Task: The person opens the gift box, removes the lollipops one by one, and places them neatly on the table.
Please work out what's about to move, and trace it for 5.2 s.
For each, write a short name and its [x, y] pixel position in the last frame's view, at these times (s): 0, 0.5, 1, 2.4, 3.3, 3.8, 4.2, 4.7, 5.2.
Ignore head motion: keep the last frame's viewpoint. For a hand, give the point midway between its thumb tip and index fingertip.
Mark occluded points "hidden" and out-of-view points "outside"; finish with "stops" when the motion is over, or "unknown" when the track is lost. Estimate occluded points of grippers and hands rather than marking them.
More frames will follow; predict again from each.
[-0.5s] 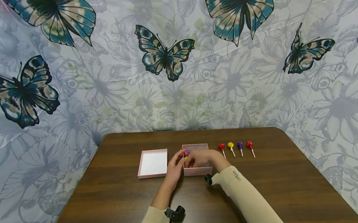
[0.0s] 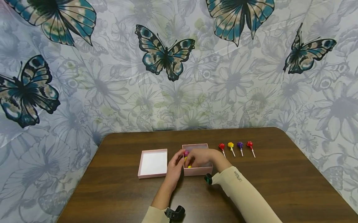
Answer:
yellow lollipop: [190, 167] [190, 164] [193, 161] [215, 141] [244, 132] [255, 134] [259, 137] [262, 141] [260, 145]
right hand: [189, 170] [188, 166] [190, 161] [215, 139] [246, 130] [257, 131] [261, 135] [263, 139] [261, 142]

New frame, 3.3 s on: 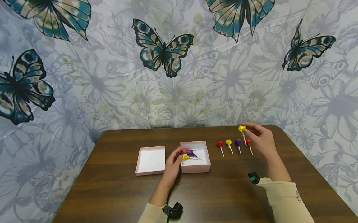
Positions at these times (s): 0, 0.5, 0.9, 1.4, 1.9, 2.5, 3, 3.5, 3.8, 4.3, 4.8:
yellow lollipop: [242, 130] [253, 132] [257, 135] [260, 139] [258, 142] stops
right hand: [244, 127] [255, 129] [259, 133] [261, 136] [259, 139] [260, 140] [259, 140] [261, 140] [261, 139] [260, 135] [252, 132]

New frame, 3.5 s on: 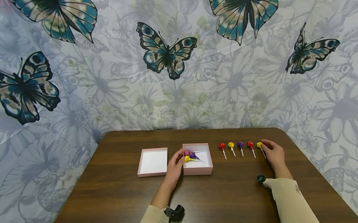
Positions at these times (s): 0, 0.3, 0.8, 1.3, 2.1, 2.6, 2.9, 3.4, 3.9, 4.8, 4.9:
right hand: [264, 142] [264, 142] [263, 138] [255, 135] [239, 136] [220, 143] [210, 145] [198, 147] [193, 152] stops

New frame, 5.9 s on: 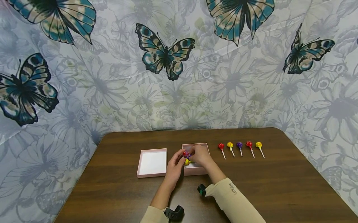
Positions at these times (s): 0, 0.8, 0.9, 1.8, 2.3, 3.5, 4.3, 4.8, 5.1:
purple lollipop: [190, 156] [191, 155] [190, 155] [192, 145] [202, 141] [226, 155] [226, 160] stops
right hand: [189, 159] [189, 159] [189, 159] [191, 146] [201, 142] [226, 155] [227, 160] stops

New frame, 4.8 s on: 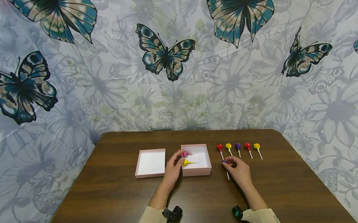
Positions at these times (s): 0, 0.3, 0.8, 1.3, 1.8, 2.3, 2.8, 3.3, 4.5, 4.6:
right hand: [224, 163] [225, 163] [225, 163] [226, 165] [226, 165] [224, 164] [225, 164] [227, 161] [197, 151] [195, 151]

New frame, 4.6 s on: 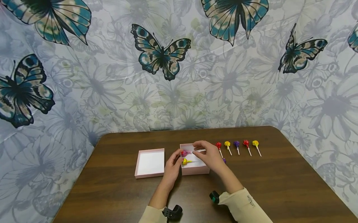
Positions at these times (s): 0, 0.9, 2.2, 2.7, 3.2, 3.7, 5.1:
yellow lollipop: [186, 162] [186, 162] [185, 162] [185, 161] [186, 154] [191, 149] [230, 151]
right hand: [193, 150] [184, 159] [185, 163] [185, 162] [185, 154] [191, 148] [231, 148]

